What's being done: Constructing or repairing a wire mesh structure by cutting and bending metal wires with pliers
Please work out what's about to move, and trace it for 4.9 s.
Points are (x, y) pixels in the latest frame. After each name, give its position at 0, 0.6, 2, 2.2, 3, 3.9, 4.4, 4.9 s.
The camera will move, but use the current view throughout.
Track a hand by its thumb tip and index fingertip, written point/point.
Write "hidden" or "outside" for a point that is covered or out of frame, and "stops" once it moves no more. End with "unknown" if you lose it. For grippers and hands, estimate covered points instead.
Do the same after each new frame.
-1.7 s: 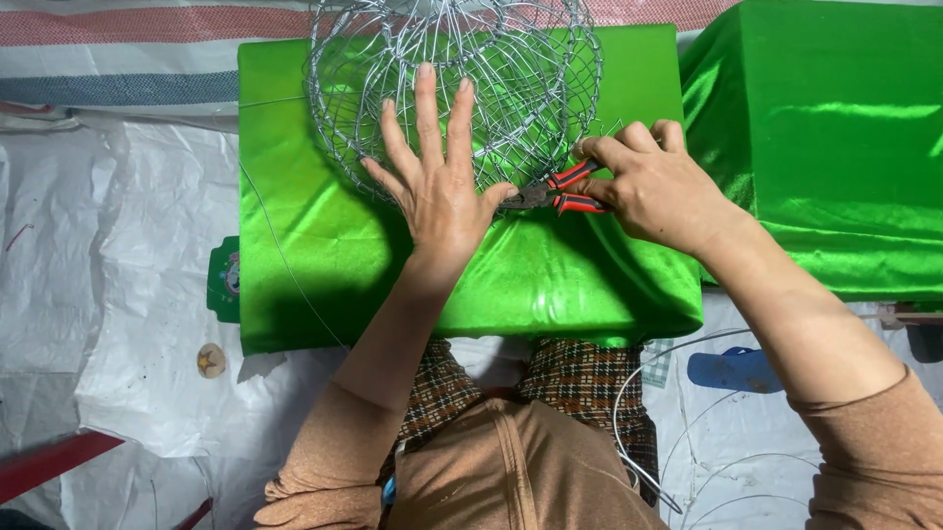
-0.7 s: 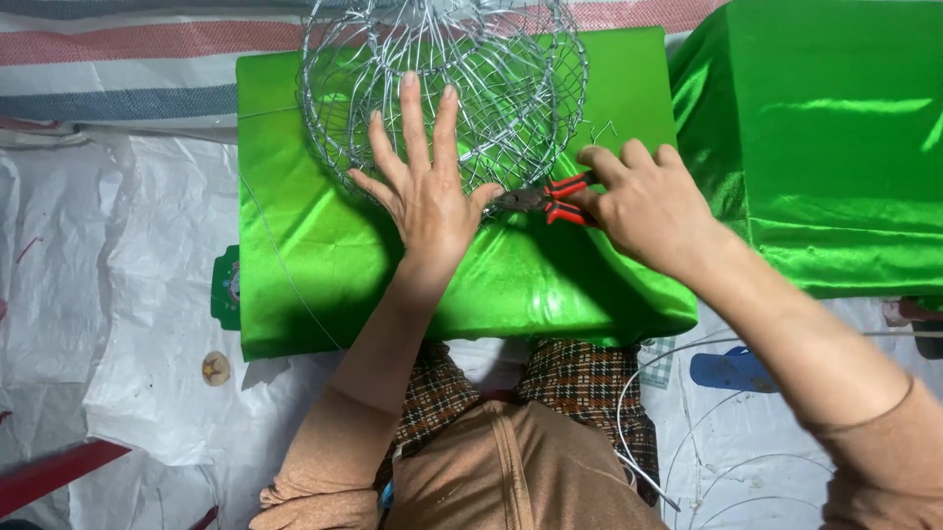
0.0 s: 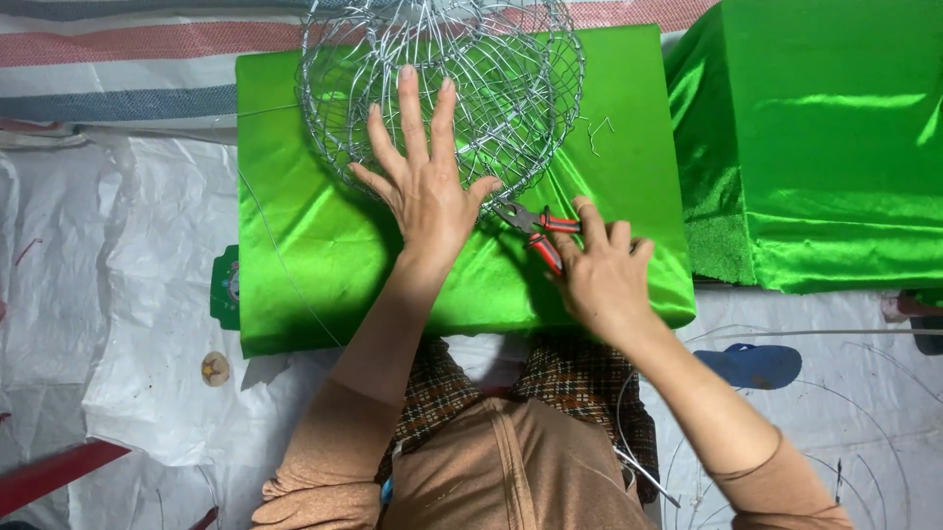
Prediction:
red-handled pliers: (539, 230) (525, 233) (526, 237) (531, 235) (558, 241) (547, 211) (564, 219) (530, 237)
left hand: (497, 183)/(448, 83) (500, 183)/(452, 86) (501, 184)/(455, 87) (500, 183)/(455, 86) (501, 182)/(453, 83) (496, 184)/(455, 90) (489, 172)/(448, 96) (463, 181)/(444, 117)
right hand: (551, 266)/(556, 228) (547, 258)/(554, 242) (535, 269)/(545, 242) (551, 259)/(557, 249) (564, 284)/(566, 242) (585, 236)/(585, 229) (576, 262)/(586, 230) (531, 279)/(541, 237)

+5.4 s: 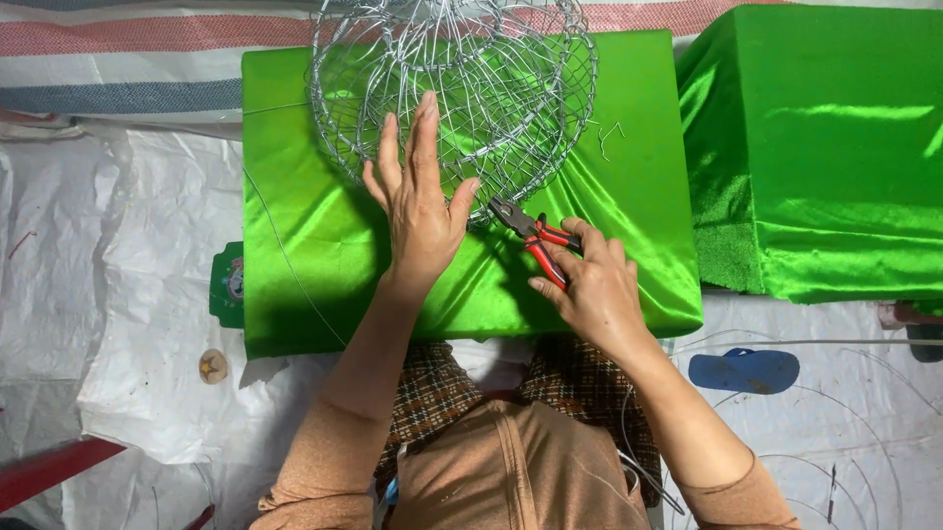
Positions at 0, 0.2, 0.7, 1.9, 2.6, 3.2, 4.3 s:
red-handled pliers: (533, 236) (529, 253) (569, 191) (545, 172) (572, 229) (542, 249) (553, 224)
left hand: (476, 182)/(431, 113) (482, 179)/(425, 118) (489, 179)/(450, 156) (482, 185)/(446, 152) (459, 131)/(474, 131) (451, 139)/(472, 140) (463, 137)/(465, 151)
right hand: (535, 282)/(545, 244) (533, 313)/(526, 278) (590, 250)/(584, 195) (596, 180)/(567, 138) (593, 290)/(563, 259) (555, 307)/(531, 278) (555, 241)/(553, 221)

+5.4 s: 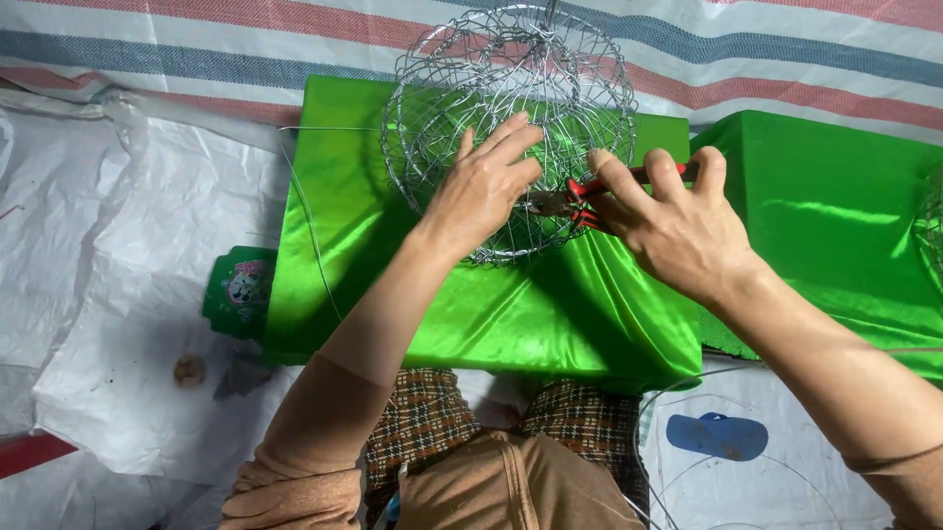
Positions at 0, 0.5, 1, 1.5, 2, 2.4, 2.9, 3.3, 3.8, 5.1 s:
round silver wire mesh basket: (508, 132) (511, 128) (509, 130) (510, 141) (527, 141) (525, 142) (517, 146) (521, 145) (528, 139) (509, 142)
red-handled pliers: (575, 205) (574, 200) (554, 186) (614, 224) (576, 307) (525, 281) (521, 284) (510, 279) (510, 261) (553, 318)
left hand: (527, 174)/(527, 191) (530, 175)/(529, 189) (520, 156)/(534, 173) (498, 161)/(524, 133) (505, 197)/(517, 187) (508, 191)/(517, 189) (519, 184)/(516, 190) (516, 182)/(515, 190) (515, 180)/(514, 186) (482, 278)/(487, 261)
right hand: (615, 214)/(601, 185) (609, 208)/(605, 188) (604, 174)/(632, 158) (663, 243)/(657, 223) (560, 366)/(554, 326) (505, 336)/(519, 286) (489, 336)/(503, 290) (463, 330)/(480, 274) (457, 302)/(485, 253) (530, 365)/(536, 329)

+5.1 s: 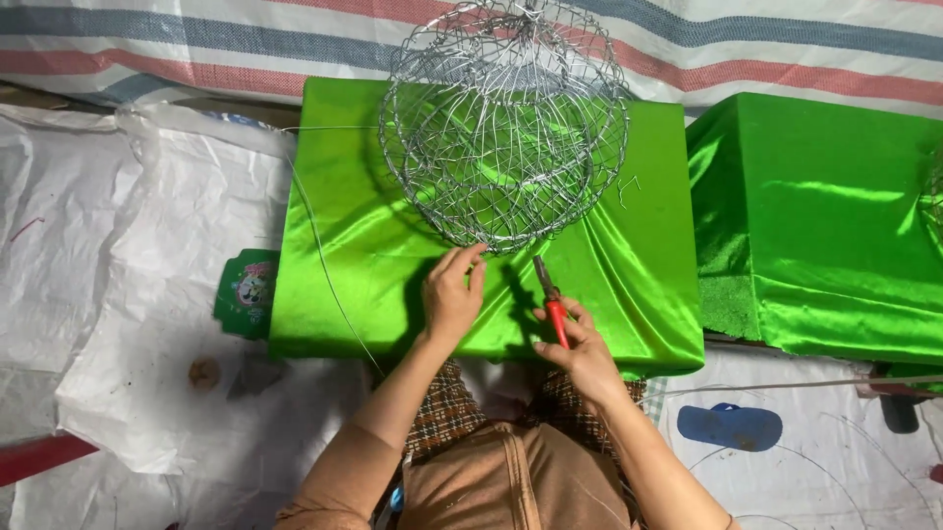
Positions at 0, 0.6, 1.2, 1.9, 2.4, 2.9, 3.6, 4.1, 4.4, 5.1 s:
round silver wire mesh basket: (504, 127) (506, 125) (505, 124) (507, 123) (512, 122) (509, 122) (507, 121) (519, 117) (512, 134) (521, 141)
red-handled pliers: (553, 302) (563, 311) (553, 308) (566, 301) (621, 260) (616, 285) stops
left hand: (482, 264)/(486, 247) (498, 262)/(475, 252) (499, 252)/(479, 254) (490, 246)/(488, 234) (492, 262)/(489, 230) (498, 261)/(489, 223) (501, 257)/(486, 227) (466, 172)/(447, 131) (467, 188)/(463, 152) (475, 178)/(433, 104)
right hand: (531, 349)/(537, 314) (536, 357)/(540, 322) (530, 355)/(533, 318) (538, 347)/(541, 312) (586, 293)/(605, 273) (572, 248)/(579, 234) (572, 230)/(577, 214) (606, 176)/(609, 172) (608, 170)/(620, 171) (625, 178)/(651, 153)

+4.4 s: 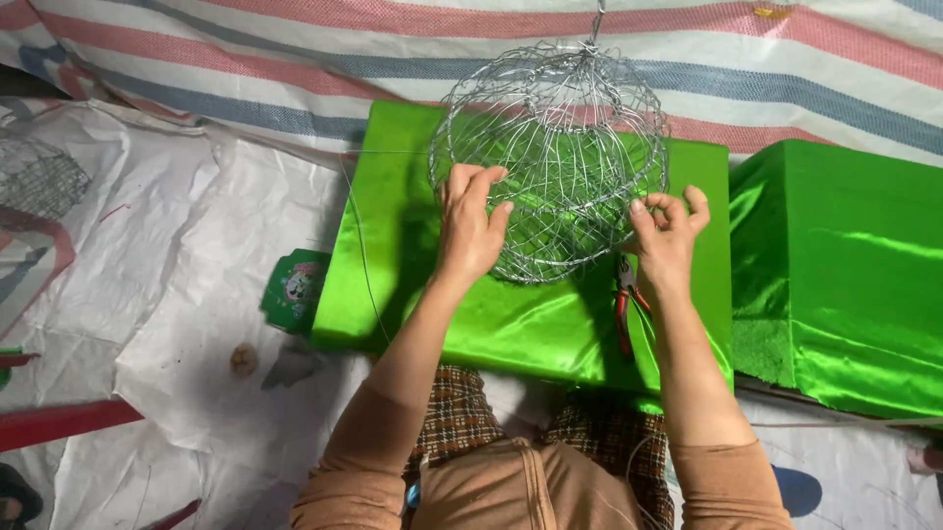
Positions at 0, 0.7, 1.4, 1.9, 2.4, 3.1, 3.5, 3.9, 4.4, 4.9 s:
round silver wire mesh basket: (550, 159) (558, 164) (553, 153) (558, 150) (563, 144) (550, 150) (539, 156) (541, 150) stops
left hand: (504, 204)/(503, 172) (512, 195)/(481, 127) (514, 187)/(500, 116) (512, 222)/(501, 130) (523, 205)/(509, 130) (514, 211)/(527, 160) (485, 215)/(484, 167) (510, 246)/(469, 167) (493, 261)/(471, 190) (494, 251)/(475, 210)
right hand: (638, 200)/(650, 202) (654, 206)/(680, 183) (604, 213)/(620, 182) (608, 202)/(618, 170) (622, 191)/(620, 187) (639, 197)/(642, 204) (629, 195)/(642, 169) (581, 296)/(582, 276) (506, 240)/(507, 218) (518, 237)/(515, 231)

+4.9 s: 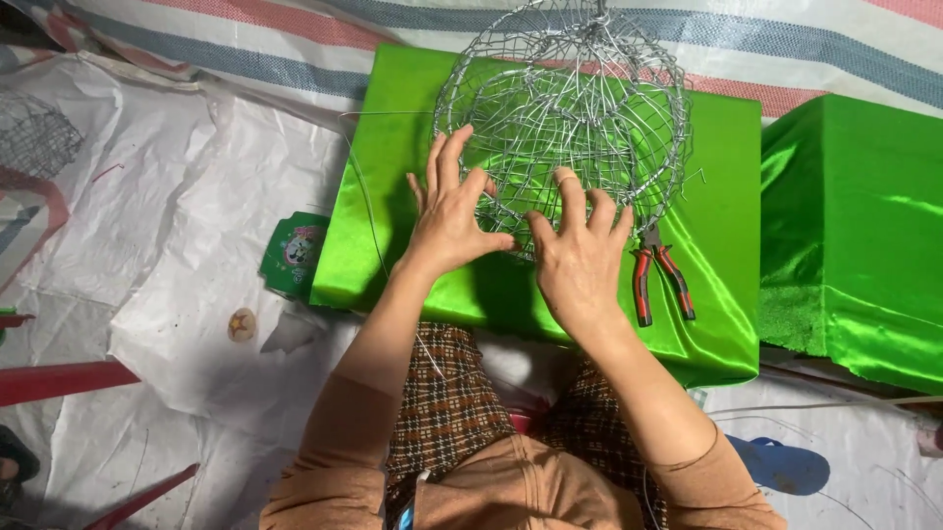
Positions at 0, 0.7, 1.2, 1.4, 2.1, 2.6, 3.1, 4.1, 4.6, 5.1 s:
red-handled pliers: (653, 255) (653, 255) (660, 260) (662, 262) (658, 263) (676, 258) (623, 319) (574, 211) (639, 229) (623, 304)
left hand: (509, 242)/(490, 197) (519, 241)/(490, 193) (522, 242)/(499, 188) (511, 228)/(500, 185) (490, 206)/(498, 174) (497, 190)/(494, 185) (487, 207)/(500, 154) (473, 193)/(496, 157) (479, 204)/(497, 166) (509, 189)/(487, 136)
right hand: (537, 228)/(533, 221) (621, 255)/(627, 233) (656, 292)/(673, 291) (645, 292)/(666, 298) (634, 296)/(652, 293) (673, 281)/(692, 279) (594, 381)/(599, 351) (565, 218)/(567, 224) (593, 259)/(605, 223) (591, 346)/(590, 310)

